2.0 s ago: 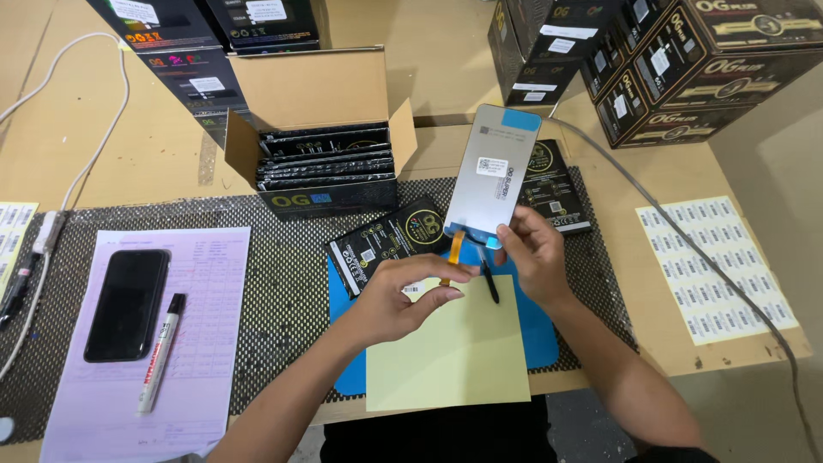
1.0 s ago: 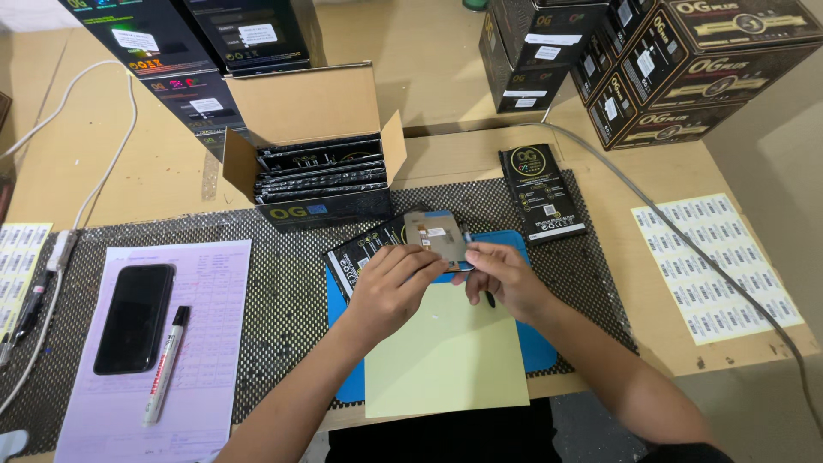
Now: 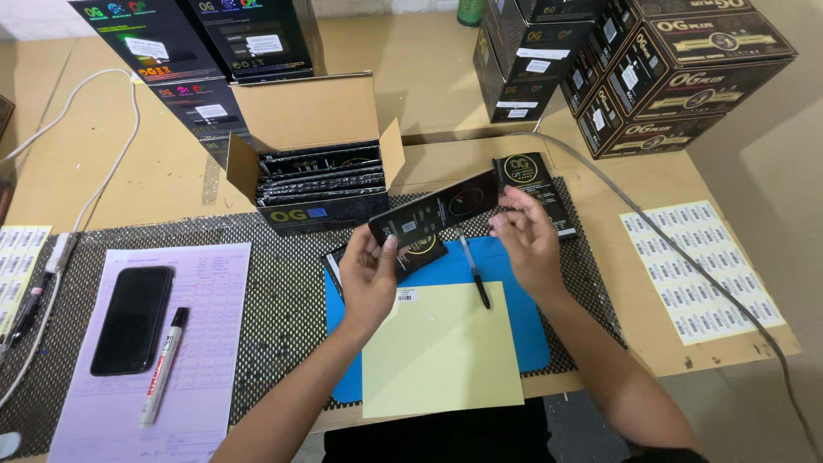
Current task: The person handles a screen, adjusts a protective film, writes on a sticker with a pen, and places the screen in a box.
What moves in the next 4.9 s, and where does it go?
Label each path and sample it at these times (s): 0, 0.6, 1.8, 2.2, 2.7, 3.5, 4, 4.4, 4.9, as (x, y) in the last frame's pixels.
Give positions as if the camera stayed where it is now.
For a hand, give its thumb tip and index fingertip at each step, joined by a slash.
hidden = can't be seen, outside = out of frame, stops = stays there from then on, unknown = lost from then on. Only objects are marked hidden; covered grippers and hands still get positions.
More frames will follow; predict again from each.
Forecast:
phone screen with orange flex cable: (435, 211) (460, 219) (422, 181) (431, 188) (424, 183) (428, 190) (460, 261) (466, 267) (475, 248)
clear printed protective film: (435, 211) (460, 219) (458, 257) (444, 259) (427, 262) (453, 250) (467, 254) (466, 250) (482, 244)
left hand: (392, 241)/(391, 226) (429, 260)/(421, 231) (415, 251)/(395, 218) (416, 264)/(405, 236) (407, 254)/(393, 230) (415, 249)/(404, 218) (429, 275)/(438, 263) (417, 252)/(434, 258) (422, 259)/(436, 260)
right hand: (496, 220)/(504, 192) (527, 202)/(525, 202) (532, 257)/(532, 248) (507, 258)/(498, 259) (474, 273)/(470, 273) (519, 236)/(514, 242) (525, 212)/(518, 223) (528, 216)/(524, 224) (540, 214)/(541, 223)

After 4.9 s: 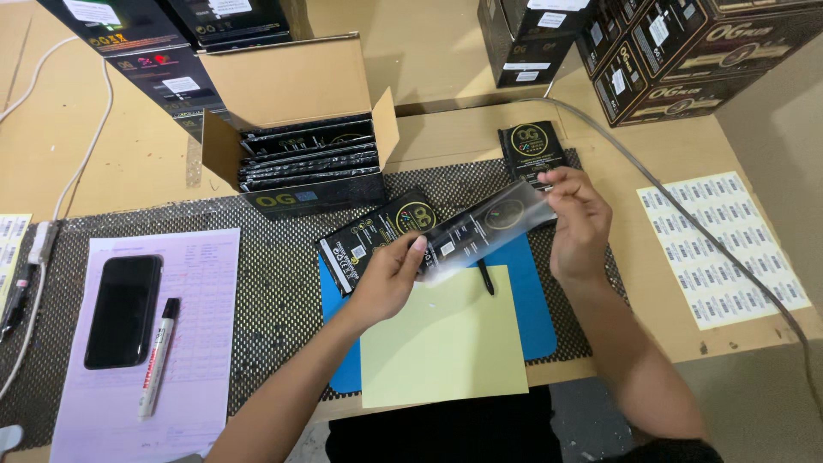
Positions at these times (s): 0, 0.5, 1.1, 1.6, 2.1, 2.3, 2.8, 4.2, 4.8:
phone screen with orange flex cable: (478, 231) (453, 194) (441, 183) (458, 199) (450, 200) (446, 194) (446, 200) (453, 213) (468, 191)
clear printed protective film: (486, 228) (468, 201) (470, 229) (476, 214) (450, 200) (446, 194) (446, 200) hidden hidden
left hand: (421, 245)/(437, 245) (427, 250)/(420, 212) (418, 247)/(407, 210) (433, 256)/(427, 219) (421, 243)/(419, 214) (414, 239)/(411, 209) (417, 243)/(416, 220) (428, 251)/(441, 232) (456, 280)/(462, 280)
right hand: (551, 195)/(552, 205) (548, 204)/(552, 209) (553, 209)/(551, 215) (556, 199)/(555, 213) (509, 213)/(507, 200) (448, 274)/(427, 253) (488, 225)/(475, 186) (465, 247)/(464, 249) (478, 237)/(470, 226)

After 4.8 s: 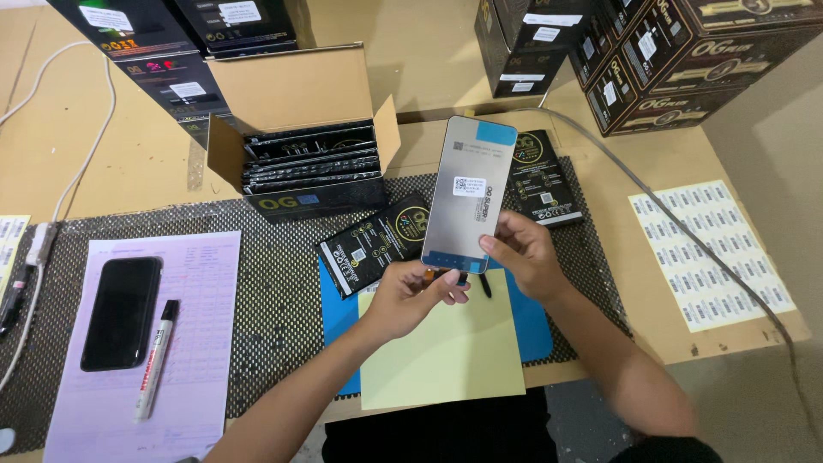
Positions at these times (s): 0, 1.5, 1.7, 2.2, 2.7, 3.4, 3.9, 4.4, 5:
phone screen with orange flex cable: (469, 193) (523, 156) (539, 148) (500, 169) (390, 196) (392, 196) (389, 195) (387, 196) (444, 222)
small white barcode sticker: (406, 285) (406, 285) (406, 285) (406, 285) (406, 285) hidden hidden (423, 292) (471, 239)
left hand: (458, 280)/(463, 280) (451, 270)/(467, 269) (456, 277)/(471, 269) (429, 254)/(434, 223) (377, 218)/(387, 207) (385, 224)/(394, 218) (384, 221)/(393, 213) (380, 220)/(391, 210) (428, 248)/(439, 239)
right hand: (479, 238)/(471, 227) (524, 203)/(518, 195) (540, 191)/(534, 184) (508, 205)/(501, 203) (434, 277)/(426, 264) (402, 292)/(419, 281) (401, 290)/(413, 284) (424, 296)/(429, 291) (475, 233)/(467, 228)

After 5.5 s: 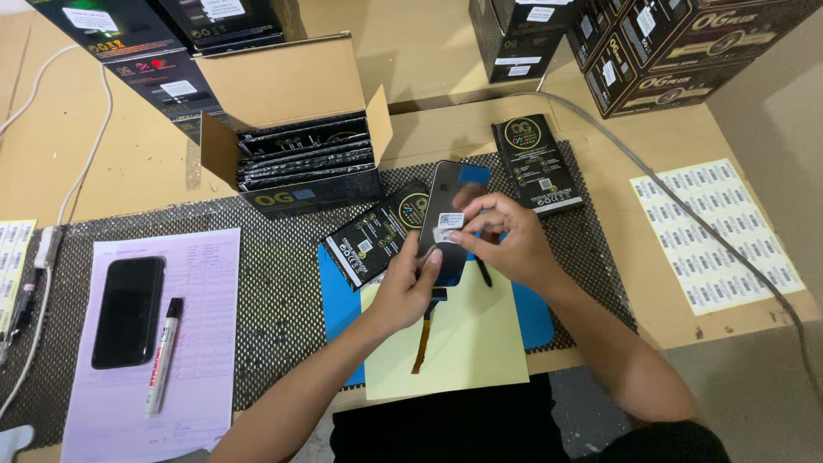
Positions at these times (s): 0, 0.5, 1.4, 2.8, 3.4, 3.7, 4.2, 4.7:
phone screen with orange flex cable: (451, 221) (450, 220) (434, 241) (423, 235) stops
black and clear pen: (484, 271) (484, 271) (484, 271) (500, 236) (489, 235) stops
small white barcode sticker: (445, 235) (445, 236) (435, 250) (428, 236) stops
left hand: (436, 255)/(445, 248) (437, 256)/(442, 240) (434, 249)/(434, 258) (421, 242)/(416, 225) stops
right hand: (454, 237)/(464, 214) (454, 238)/(465, 204) (441, 250)/(451, 221) (443, 237)/(457, 233) (443, 223)/(458, 235) stops

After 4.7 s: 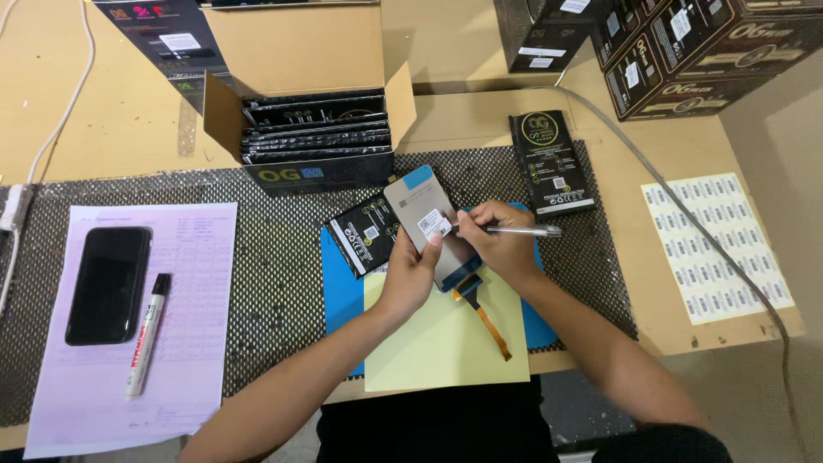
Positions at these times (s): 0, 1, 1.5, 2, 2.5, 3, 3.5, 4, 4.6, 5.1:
phone screen with orange flex cable: (432, 226) (440, 228) (473, 233) (534, 144) (536, 145) (523, 152) (529, 150) (507, 163) hidden hidden
black OG pouch with gold logo: (366, 233) (366, 233) (366, 233) (401, 223) (416, 225) (415, 220) (407, 210) (409, 220) (429, 208) (347, 176)
black and clear pen: (509, 230) (495, 203) (498, 218) (503, 239) stops
small white barcode sticker: (438, 229) (447, 234) (475, 241) (532, 151) (531, 153) (514, 161) (524, 160) (485, 179) hidden hidden
left hand: (434, 235)/(426, 215) (442, 236)/(435, 220) (447, 236)/(445, 212) (439, 249)/(401, 182) (450, 243)/(419, 170) (450, 239)/(423, 173) (445, 236)/(416, 166) (447, 240)/(422, 174) (431, 218)/(407, 162) (309, 171)/(308, 186)
right hand: (455, 213)/(469, 226) (480, 218)/(494, 189) (501, 199)/(494, 160) (586, 155)/(612, 131) (590, 156)/(620, 130) (572, 161)/(600, 132) (581, 163)/(609, 137) (542, 172)/(566, 141) (468, 218)/(472, 191) (538, 167)/(550, 139)

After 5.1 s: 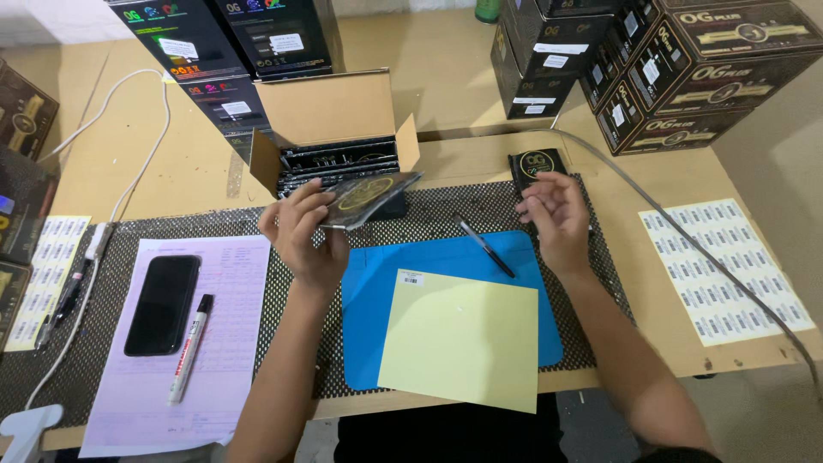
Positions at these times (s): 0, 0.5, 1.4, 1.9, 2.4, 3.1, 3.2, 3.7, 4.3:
phone screen with orange flex cable: hidden hidden hidden hidden (478, 254) (532, 209) (531, 218) (459, 219) (476, 200)
black OG pouch with gold logo: (358, 201) (349, 176) hidden hidden hidden hidden hidden hidden hidden
black OG pouch with gold logo: (543, 177) (543, 177) (549, 195) (490, 203) (412, 255) (400, 253) (398, 254) (384, 259) (384, 259)
left hand: (330, 202)/(329, 212) (330, 186)/(338, 173) (350, 188)/(329, 157) (437, 257)/(420, 206) (451, 272)/(440, 225) (439, 279)/(432, 219) (449, 277)/(434, 221) (430, 249)/(443, 241) (466, 284)/(470, 279)
right hand: (531, 198)/(540, 173) (526, 200)/(526, 187) (548, 199)/(577, 188) (507, 223)/(527, 226) (488, 265)/(474, 256) (606, 192)/(578, 197) (602, 194)/(579, 200) (488, 249)/(476, 243) (492, 257)/(483, 246)

